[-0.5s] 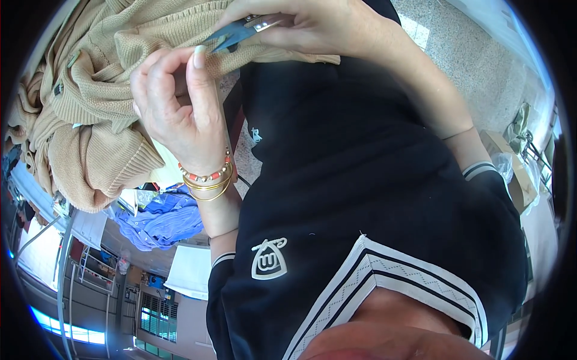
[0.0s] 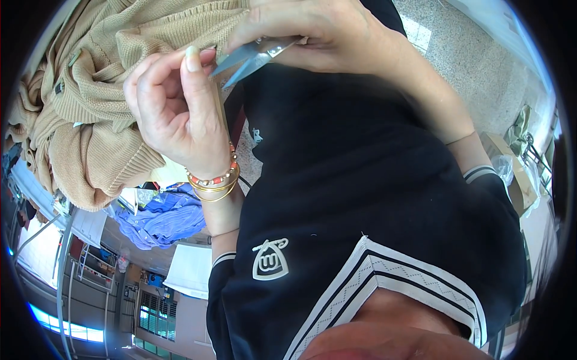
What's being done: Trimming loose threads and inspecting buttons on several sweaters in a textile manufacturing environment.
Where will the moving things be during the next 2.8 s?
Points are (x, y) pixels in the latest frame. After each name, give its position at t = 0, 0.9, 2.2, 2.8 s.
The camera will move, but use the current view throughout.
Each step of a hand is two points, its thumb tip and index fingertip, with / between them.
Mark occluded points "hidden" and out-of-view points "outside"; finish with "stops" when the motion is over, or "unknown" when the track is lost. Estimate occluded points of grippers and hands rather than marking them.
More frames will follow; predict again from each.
blue thread snips: (255, 55) (253, 35) (246, 47) (248, 37)
left hand: (192, 55)/(184, 47) (214, 60)/(202, 54) (213, 59)/(198, 55) (126, 82)/(110, 63)
right hand: (276, 38)/(231, 34) (271, 45)/(235, 18) (271, 46)/(234, 24) (264, 45)/(229, 17)

